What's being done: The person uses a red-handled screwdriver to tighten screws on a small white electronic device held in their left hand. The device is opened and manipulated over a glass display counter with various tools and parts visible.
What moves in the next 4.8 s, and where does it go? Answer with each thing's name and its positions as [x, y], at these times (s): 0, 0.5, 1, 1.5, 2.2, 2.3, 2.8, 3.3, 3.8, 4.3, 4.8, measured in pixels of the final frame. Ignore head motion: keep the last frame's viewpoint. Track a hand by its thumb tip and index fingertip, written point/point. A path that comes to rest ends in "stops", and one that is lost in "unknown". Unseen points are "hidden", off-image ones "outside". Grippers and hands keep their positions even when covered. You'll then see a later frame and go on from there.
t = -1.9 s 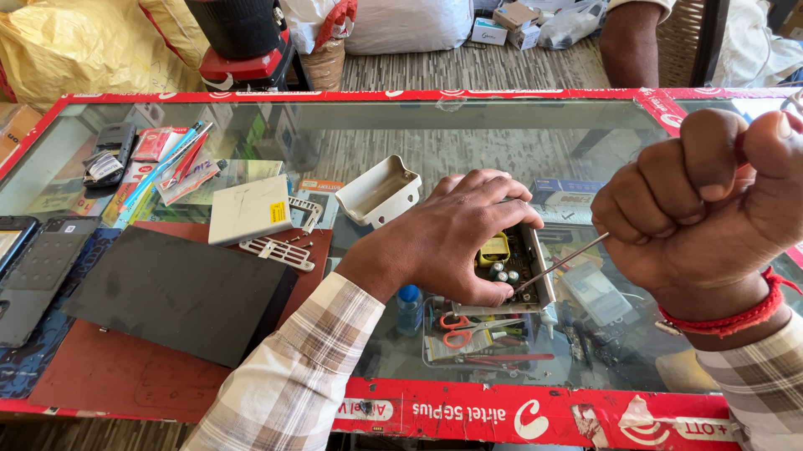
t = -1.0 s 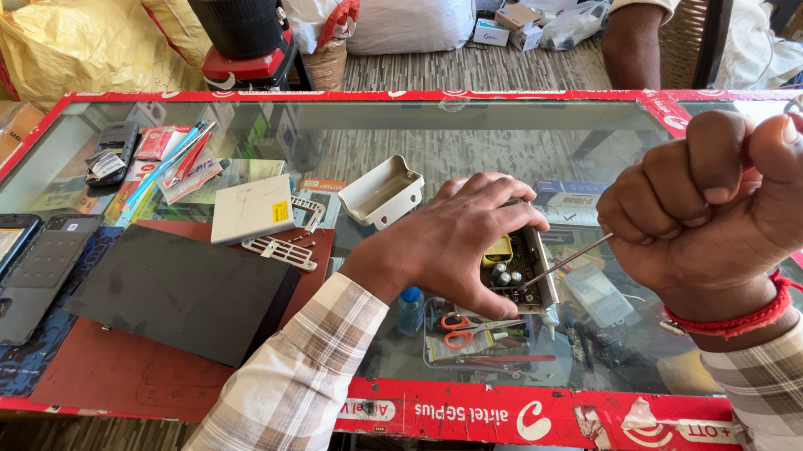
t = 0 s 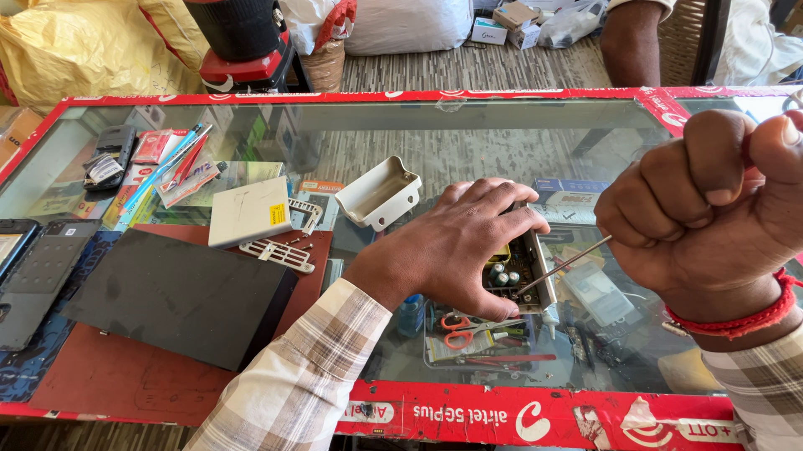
red-handled screwdriver: [642, 219] [643, 222] [641, 218] [609, 203] [553, 190] [554, 192] [571, 193] [568, 195] [573, 196] [560, 202] [560, 202]
left hand: [507, 317]/[542, 227] [505, 318]/[539, 227] [504, 320]/[540, 227] [506, 296]/[540, 224] [483, 337]/[525, 212] [488, 336]/[524, 214] [506, 305]/[512, 215] [511, 282]/[501, 228] [525, 292]/[489, 237] [526, 301]/[488, 237] [524, 300]/[484, 238]
right hand: [787, 124]/[723, 205] [784, 128]/[722, 208] outside/[703, 210] [661, 184]/[613, 135] [585, 139]/[563, 77] [615, 135]/[561, 83] [613, 176]/[621, 106] [609, 161]/[613, 80] [608, 169]/[608, 111] [623, 147]/[629, 107] [613, 159]/[587, 106]

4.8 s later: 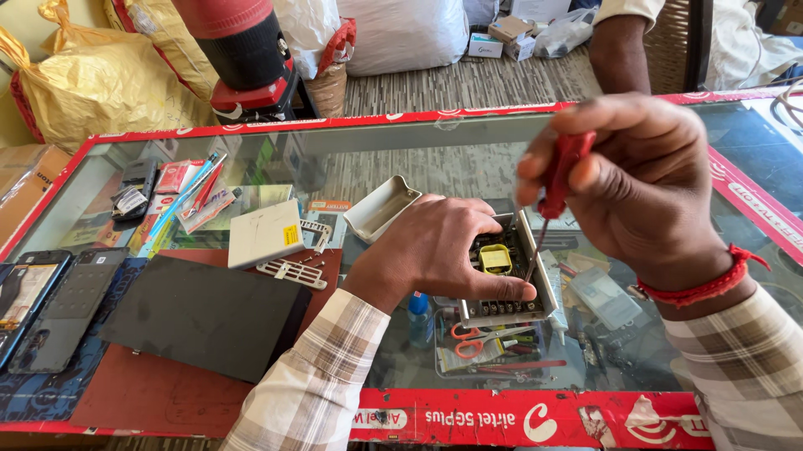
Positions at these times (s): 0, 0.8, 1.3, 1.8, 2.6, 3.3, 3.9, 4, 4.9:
red-handled screwdriver: [550, 213] [561, 196] [567, 201] [564, 197] [548, 206] [537, 209] [556, 209] [557, 206] [537, 194]
left hand: [527, 307]/[487, 249] [524, 286]/[478, 225] [521, 284]/[511, 206] [523, 283]/[513, 206] [522, 283]/[512, 205] [522, 281]/[506, 200] [520, 279]/[514, 207] [519, 275]/[514, 206] [486, 308]/[516, 221]
right hand: [593, 173]/[567, 125] [620, 144]/[602, 104] [615, 163]/[622, 116] [599, 174]/[604, 118] [590, 181]/[597, 121] [576, 204]/[578, 135] [576, 207]/[598, 135] [569, 199]/[596, 125] [556, 178]/[581, 86]

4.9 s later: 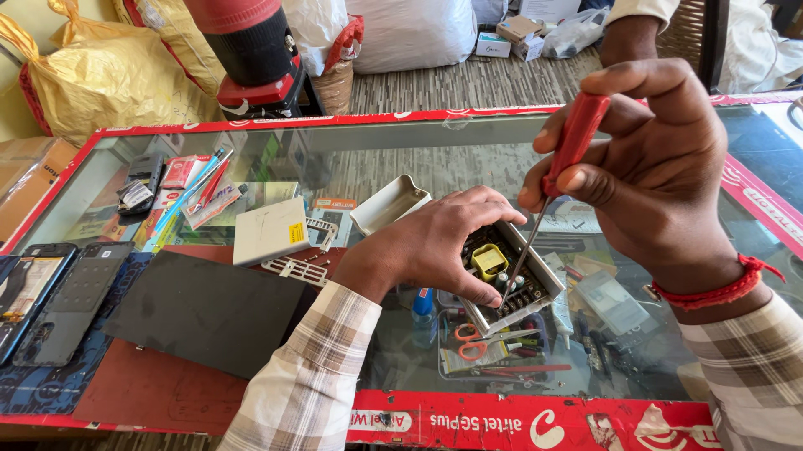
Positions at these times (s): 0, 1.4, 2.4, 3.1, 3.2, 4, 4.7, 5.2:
red-handled screwdriver: [548, 195] [526, 221] [534, 235] [541, 230] [532, 235] [534, 225] [539, 226] [553, 223]
left hand: [491, 310]/[524, 222] [485, 299]/[507, 214] [492, 300]/[509, 221] [494, 297]/[518, 217] [489, 296]/[512, 225] [494, 298]/[514, 219] [493, 298]/[519, 223] [494, 296]/[521, 224]
right hand: [568, 179]/[597, 86] [554, 217]/[561, 138] [550, 241]/[554, 159] [561, 231]/[558, 148] [573, 225]/[553, 158] [531, 233]/[546, 135] [537, 250]/[566, 127] [534, 239]/[578, 128]

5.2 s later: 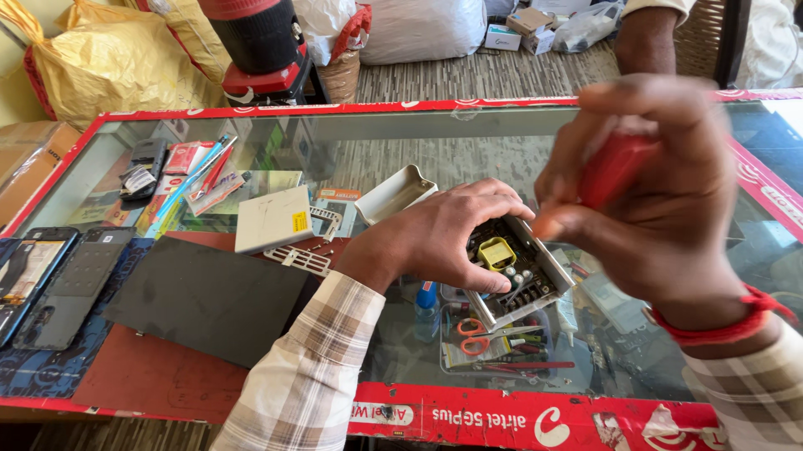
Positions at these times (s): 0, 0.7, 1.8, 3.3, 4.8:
red-handled screwdriver: [567, 215] [564, 222] [532, 217] [553, 215] [544, 211]
right hand: [547, 232]/[597, 117] [613, 211]/[582, 126] [522, 202]/[544, 117] [576, 212]/[568, 116] [534, 211]/[556, 101]

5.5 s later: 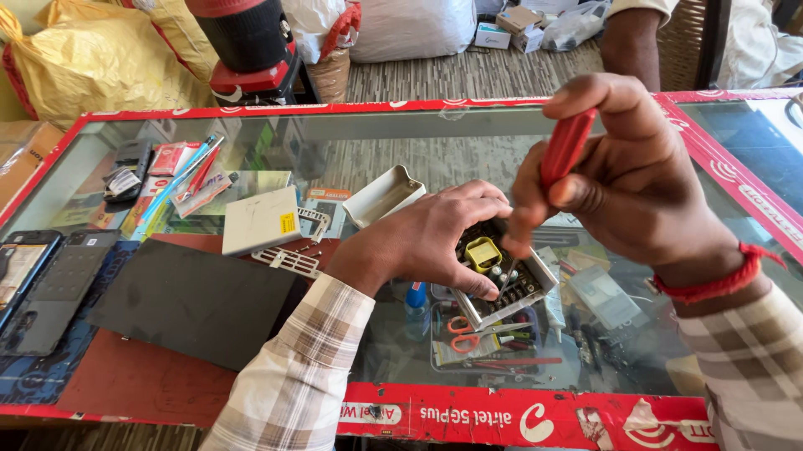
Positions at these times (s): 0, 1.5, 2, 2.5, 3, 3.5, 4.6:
red-handled screwdriver: [540, 203] [529, 230] [519, 214] [527, 194] [538, 194] [525, 192] [542, 212]
left hand: [490, 302]/[509, 213] [486, 300]/[505, 231] [491, 298]/[501, 224] [485, 303]/[508, 216] [482, 304]/[511, 217] stops
right hand: [567, 196]/[556, 109] [567, 215]/[544, 149] [554, 188]/[542, 121] [554, 155]/[539, 80] [577, 147]/[557, 78] [560, 142]/[545, 82] [548, 196]/[570, 120]

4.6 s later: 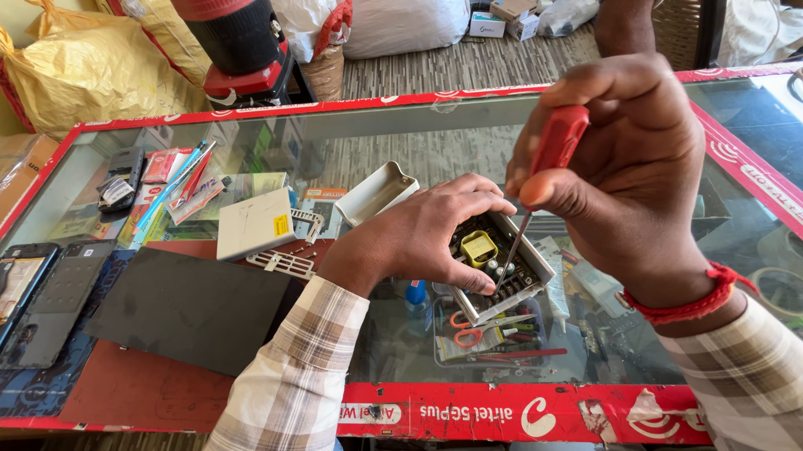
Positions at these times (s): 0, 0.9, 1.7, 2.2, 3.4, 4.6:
red-handled screwdriver: [532, 203] [528, 207] [517, 191] [523, 202] [521, 224] [503, 208]
left hand: [485, 298]/[511, 211] [486, 297]/[502, 207] [503, 244]/[514, 221] [523, 250]/[504, 238] [517, 261]/[534, 233] [504, 254]/[501, 249]
right hand: [537, 187]/[557, 107] [559, 177]/[557, 111] [518, 169]/[519, 83] outside/[525, 102] [532, 122]/[424, 154] [403, 66]/[418, 92]

